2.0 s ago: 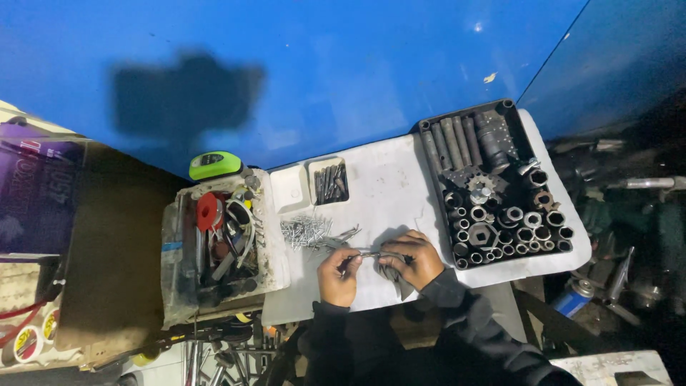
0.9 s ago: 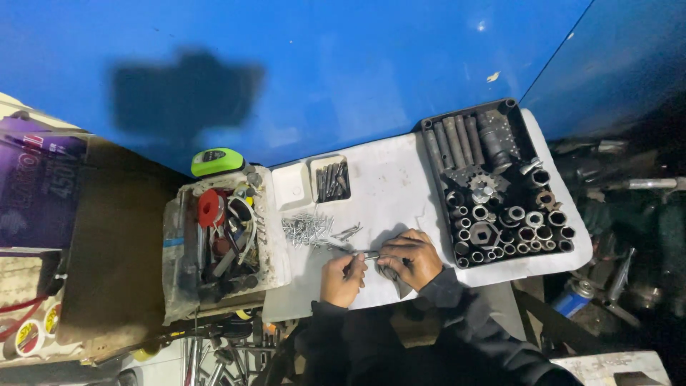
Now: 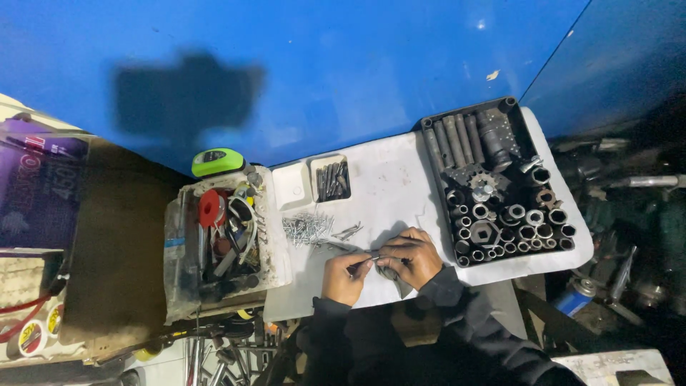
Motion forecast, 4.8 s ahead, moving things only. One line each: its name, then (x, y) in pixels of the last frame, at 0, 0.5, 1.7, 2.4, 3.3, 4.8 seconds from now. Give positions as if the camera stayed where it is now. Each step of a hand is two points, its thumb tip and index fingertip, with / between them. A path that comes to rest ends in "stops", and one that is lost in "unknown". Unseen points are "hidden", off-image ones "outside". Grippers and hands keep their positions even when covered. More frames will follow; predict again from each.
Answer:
left hand: (370, 262)/(369, 258) (361, 255)/(361, 253) (366, 256)/(369, 252) (372, 260)/(374, 261) (357, 256)/(358, 267) (362, 259)/(359, 261)
right hand: (378, 264)/(379, 255) (378, 261)/(381, 253) (383, 251)/(384, 246) (376, 271)/(377, 252) stops

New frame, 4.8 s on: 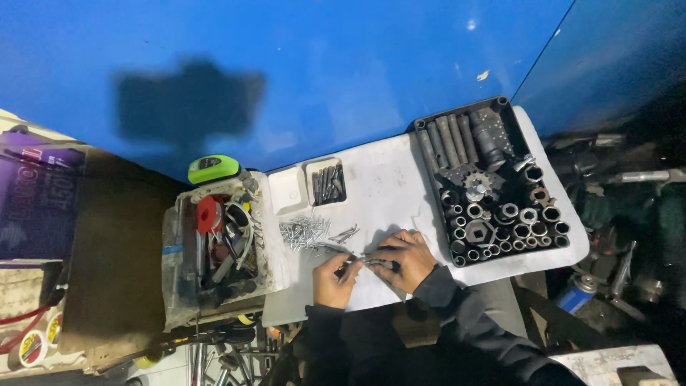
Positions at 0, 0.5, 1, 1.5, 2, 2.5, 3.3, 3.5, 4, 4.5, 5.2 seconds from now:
long metal drill bit: (363, 262) (365, 262) (373, 263) (371, 263) (364, 265) (361, 263) (363, 263) (371, 263) (365, 263) (359, 264) (377, 261)
left hand: (358, 261)/(355, 263) (355, 257)/(360, 272) (365, 250)/(362, 273) (363, 250)/(359, 274) (347, 252)/(345, 281) (346, 263)/(346, 262) (350, 257)/(350, 271) (360, 255)/(358, 271) (349, 254)/(351, 274) (343, 257)/(345, 274) (371, 258)/(368, 261)

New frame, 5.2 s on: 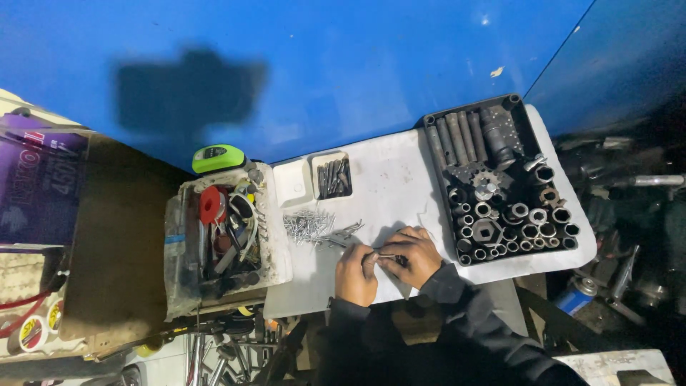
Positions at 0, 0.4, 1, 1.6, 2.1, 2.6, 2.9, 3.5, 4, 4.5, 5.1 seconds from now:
long metal drill bit: (383, 256) (364, 247) (376, 252) (376, 258) (362, 259) (305, 236) (319, 201) hidden hidden hidden hidden
thin metal drill bit: hidden hidden hidden hidden hidden hidden hidden hidden hidden (327, 192) (330, 251)
left hand: (376, 253)/(373, 256) (349, 249)/(349, 250) (372, 252)/(372, 258) (368, 248)/(364, 270) (344, 245)/(347, 276) (308, 233)/(327, 254) (320, 201)/(334, 215) (326, 196)/(326, 197) (328, 193)/(322, 194) (329, 194)/(325, 197) (338, 246)/(338, 241)
right hand: (380, 265)/(381, 257) (383, 265)/(402, 246) (381, 262)/(385, 254) (381, 265)/(381, 254) (383, 266)/(382, 254) (383, 264)/(382, 255) (383, 265)/(383, 255) (384, 265)/(384, 255) (384, 265)/(383, 255) (384, 264)/(383, 255) (392, 261)/(394, 255)

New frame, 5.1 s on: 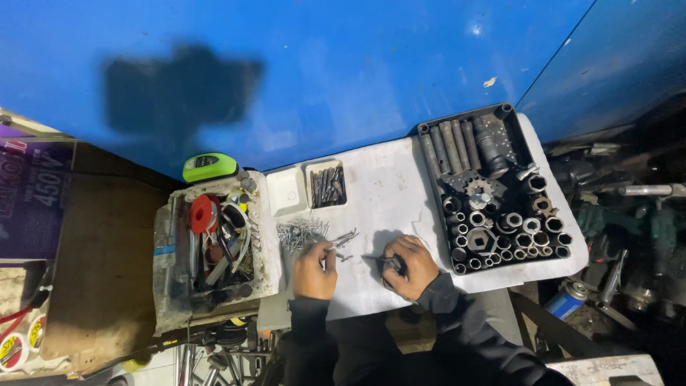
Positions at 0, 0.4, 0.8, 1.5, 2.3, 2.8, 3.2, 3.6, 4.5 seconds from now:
thin metal drill bit: (324, 258) (325, 258) (332, 260) (374, 264) hidden hidden (369, 253) stops
left hand: (332, 253)/(333, 248) (335, 261)/(337, 256) (347, 265)/(345, 261) (374, 258)/(376, 255) (371, 253)/(370, 263) (369, 251)/(367, 255) (367, 255)/(369, 250) stops
right hand: (387, 268)/(389, 262) (395, 262)/(400, 263) (400, 261)/(401, 265) (377, 267)/(379, 255) (377, 265)/(381, 260) (381, 266)/(380, 253) (388, 256)/(384, 246) (382, 269)/(380, 256) (392, 265)/(387, 246)

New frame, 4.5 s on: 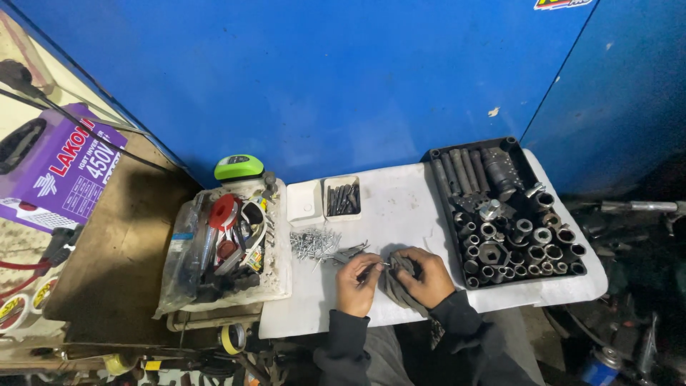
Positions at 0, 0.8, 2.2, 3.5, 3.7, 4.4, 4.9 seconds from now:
right hand: (403, 274)/(399, 256) (393, 277)/(395, 267) (395, 276)/(394, 265) (392, 278)/(393, 266) (391, 278)/(393, 266) (391, 275)/(391, 266) (391, 265)/(389, 257)

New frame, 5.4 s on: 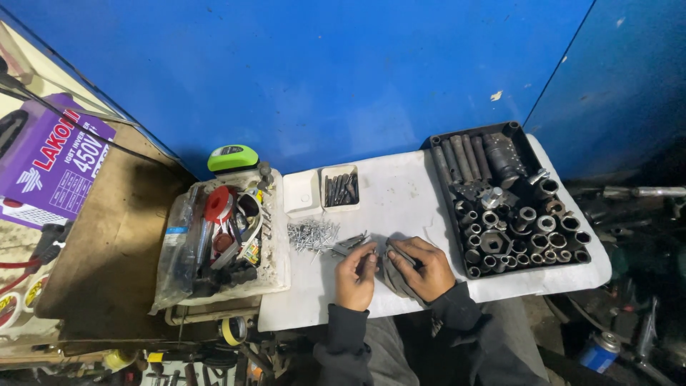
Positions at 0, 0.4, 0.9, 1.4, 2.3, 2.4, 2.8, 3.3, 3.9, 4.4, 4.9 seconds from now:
left hand: (373, 256)/(377, 246) (375, 258)/(376, 245) (384, 263)/(382, 246) (385, 261)/(385, 249) (384, 259)/(381, 249) (385, 260)/(382, 249) (387, 265)/(385, 253) (386, 261)/(383, 255) (381, 261)/(379, 253) (375, 255)/(379, 259) (381, 260)/(384, 260)
right hand: (390, 256)/(389, 247) (391, 257)/(390, 247) (389, 261)/(393, 258) (395, 258)/(395, 255) (395, 253)/(395, 246) (394, 254)/(394, 247) (391, 260)/(392, 244) (400, 250)/(402, 238) (392, 257)/(393, 250) (390, 262)/(389, 258) (391, 263)/(390, 260)

